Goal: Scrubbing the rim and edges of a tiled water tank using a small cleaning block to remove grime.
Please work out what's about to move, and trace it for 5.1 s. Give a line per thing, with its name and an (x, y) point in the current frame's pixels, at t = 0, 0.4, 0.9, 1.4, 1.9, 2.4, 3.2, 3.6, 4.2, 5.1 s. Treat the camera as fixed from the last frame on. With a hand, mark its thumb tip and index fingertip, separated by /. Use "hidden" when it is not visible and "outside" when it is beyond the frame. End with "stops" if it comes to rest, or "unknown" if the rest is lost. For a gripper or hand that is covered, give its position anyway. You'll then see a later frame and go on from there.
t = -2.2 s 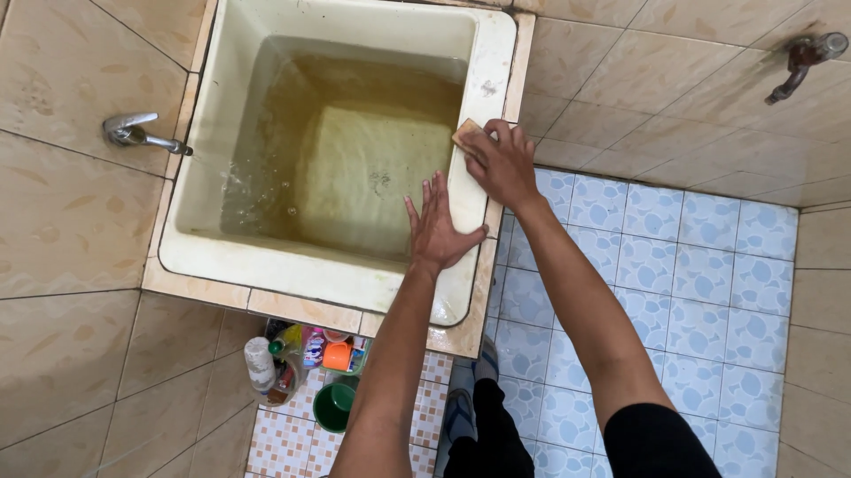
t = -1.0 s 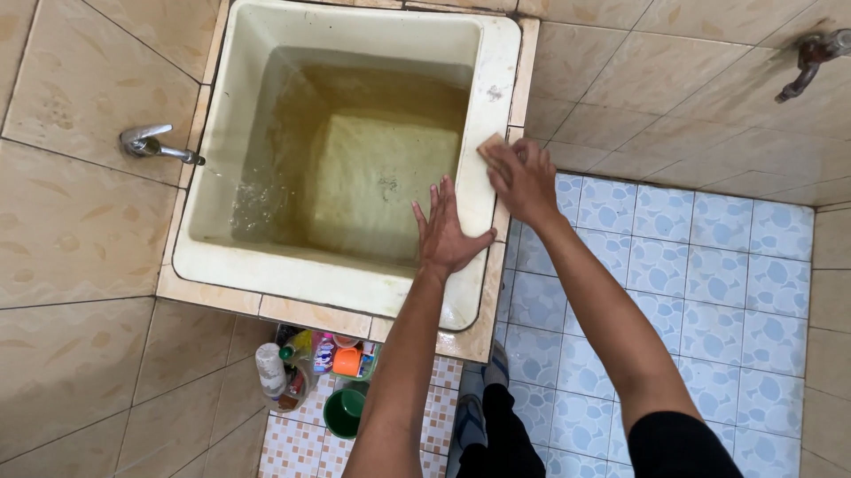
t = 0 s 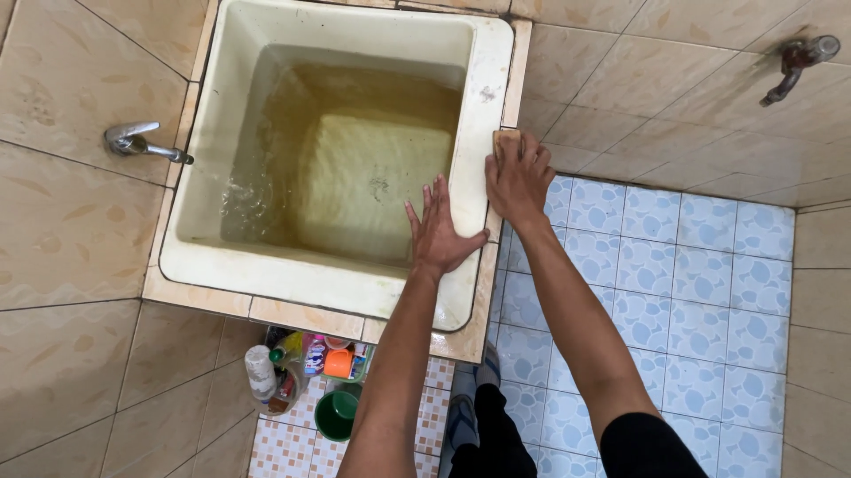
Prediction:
left hand: (492, 233)/(443, 177) (490, 233)/(443, 175) (490, 233)/(444, 175) (490, 232)/(447, 173) (490, 232)/(448, 172) (490, 232)/(449, 172) (490, 232)/(449, 173) (490, 233)/(447, 174) (486, 228)/(454, 172) (457, 175)/(442, 150)
right hand: (490, 158)/(502, 147) (489, 152)/(495, 136) (487, 166)/(494, 143) (490, 162)/(494, 141) (489, 158)/(494, 138) (488, 166)/(493, 143) (490, 176)/(491, 150) (485, 195)/(487, 170) (485, 168)/(490, 151) (484, 190)/(485, 174)

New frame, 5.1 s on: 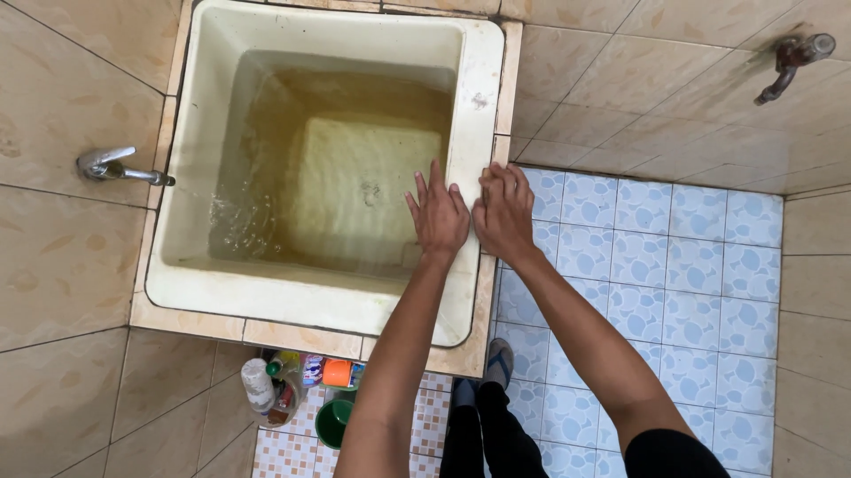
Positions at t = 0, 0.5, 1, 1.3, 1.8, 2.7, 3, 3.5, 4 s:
small tan cleaning block: hidden (489, 174) (487, 177) hidden hidden (493, 142) (486, 194) (485, 175) (470, 173)
right hand: (480, 202)/(481, 186) (480, 200)/(481, 184) (482, 200)/(481, 187) (491, 162)/(488, 153) (487, 169)/(486, 163) (488, 156)/(488, 151) (479, 210)/(478, 202) (477, 195)/(476, 187) (457, 177)/(448, 150)

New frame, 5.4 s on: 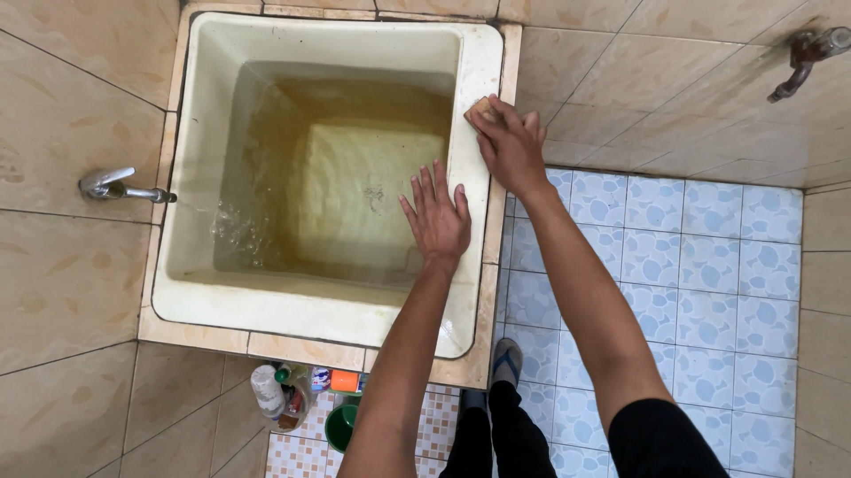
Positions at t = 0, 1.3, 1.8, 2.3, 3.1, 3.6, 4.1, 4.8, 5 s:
small tan cleaning block: (480, 113) (475, 88) (469, 108) (471, 101) (508, 90) (501, 97) (501, 110) (500, 92) hidden
left hand: (460, 188)/(437, 162) (461, 188)/(436, 161) (463, 154)/(438, 122) (462, 147)/(442, 117) (466, 144)/(448, 121) (464, 144)/(453, 122) stops
right hand: (480, 138)/(470, 114) (475, 114)/(462, 91) (470, 133)/(457, 107) (471, 130)/(459, 108) (498, 107)/(502, 86) (493, 114)/(498, 90) (492, 127)/(498, 105) (485, 102)/(496, 85) (489, 107)/(495, 94)

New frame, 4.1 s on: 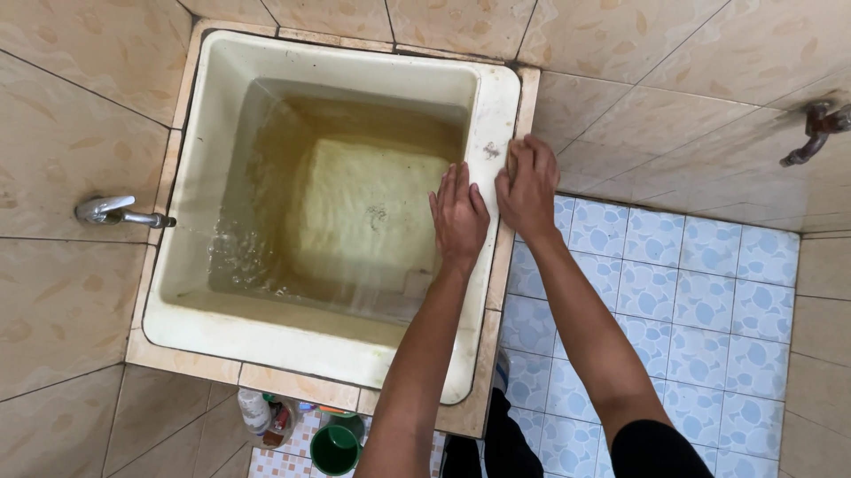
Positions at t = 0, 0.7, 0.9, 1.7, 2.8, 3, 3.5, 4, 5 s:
small tan cleaning block: (515, 157) (514, 138) hidden hidden hidden hidden hidden hidden hidden
left hand: (474, 187)/(465, 165) (475, 186)/(467, 164) (475, 186)/(467, 166) (476, 186)/(469, 165) (475, 187)/(472, 161) (475, 186)/(472, 161) (475, 186)/(473, 160) (475, 190)/(473, 155) (482, 139)/(470, 110)
right hand: (504, 172)/(512, 151) (499, 148)/(511, 131) (503, 154)/(510, 140) (507, 136)/(512, 128) (501, 150)/(510, 141) (499, 175)/(506, 163) (501, 172)/(507, 162) (503, 164)/(507, 151) (510, 119)/(515, 104)

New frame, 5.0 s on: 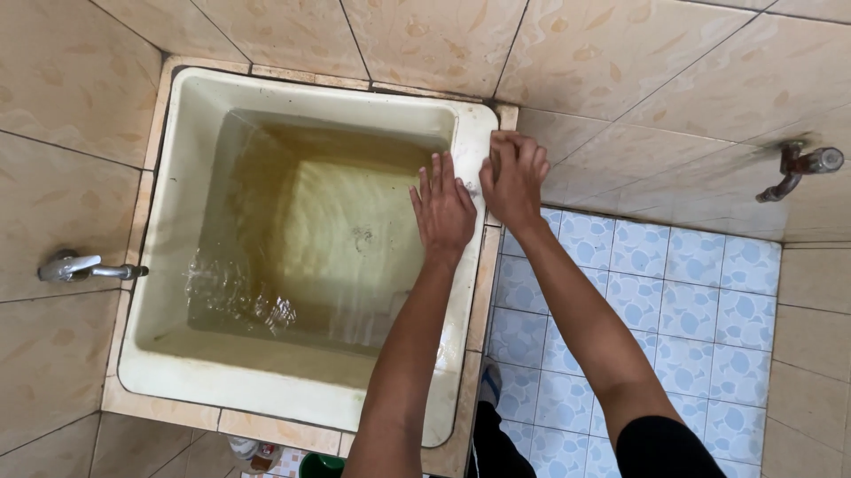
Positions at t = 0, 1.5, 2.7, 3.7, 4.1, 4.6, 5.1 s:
small tan cleaning block: hidden (499, 159) (463, 119) (448, 135) (452, 128) (444, 148) (444, 162)
left hand: (459, 183)/(447, 154) (448, 182)/(441, 154) (439, 182)/(426, 153) stops
right hand: (487, 161)/(492, 147) (484, 187)/(488, 174) (472, 144)/(460, 123) (454, 161)/(440, 140) (462, 155)/(449, 130) (455, 175)/(439, 153) (455, 187)/(437, 165)

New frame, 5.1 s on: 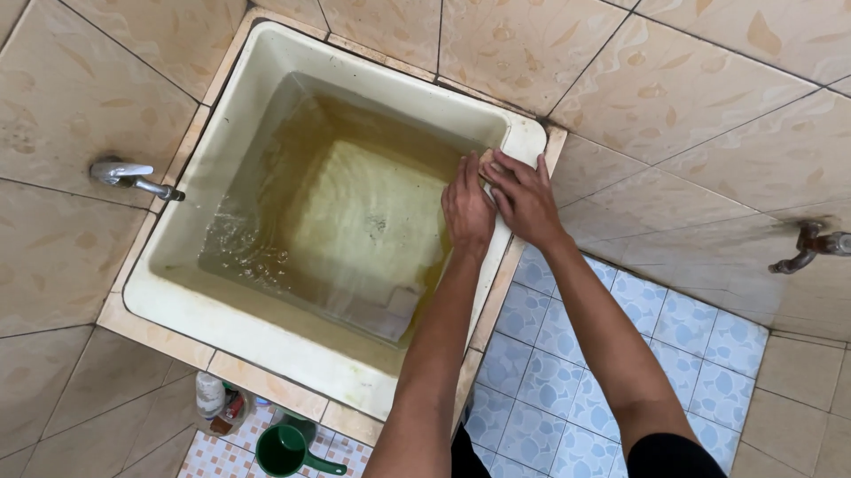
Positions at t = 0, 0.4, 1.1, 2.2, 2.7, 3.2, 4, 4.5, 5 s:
small tan cleaning block: (489, 165) (496, 171) (494, 171) (519, 127) (496, 114) (486, 105) (474, 100) (477, 100) (462, 98)
left hand: (476, 185)/(475, 152) (475, 187)/(468, 152) (475, 187)/(468, 151) (439, 160)/(435, 125) (411, 134)/(415, 86) (404, 126)/(416, 85) (401, 123)/(414, 84) (397, 120)/(413, 83) (400, 116)/(417, 84)
right hand: (493, 191)/(482, 166) (502, 194)/(492, 170) (502, 199)/(488, 174) (497, 141)/(514, 124) (469, 148)/(491, 116) (468, 137)/(490, 107) (457, 128)/(473, 101) (461, 130)/(477, 102) (462, 120)/(458, 101)

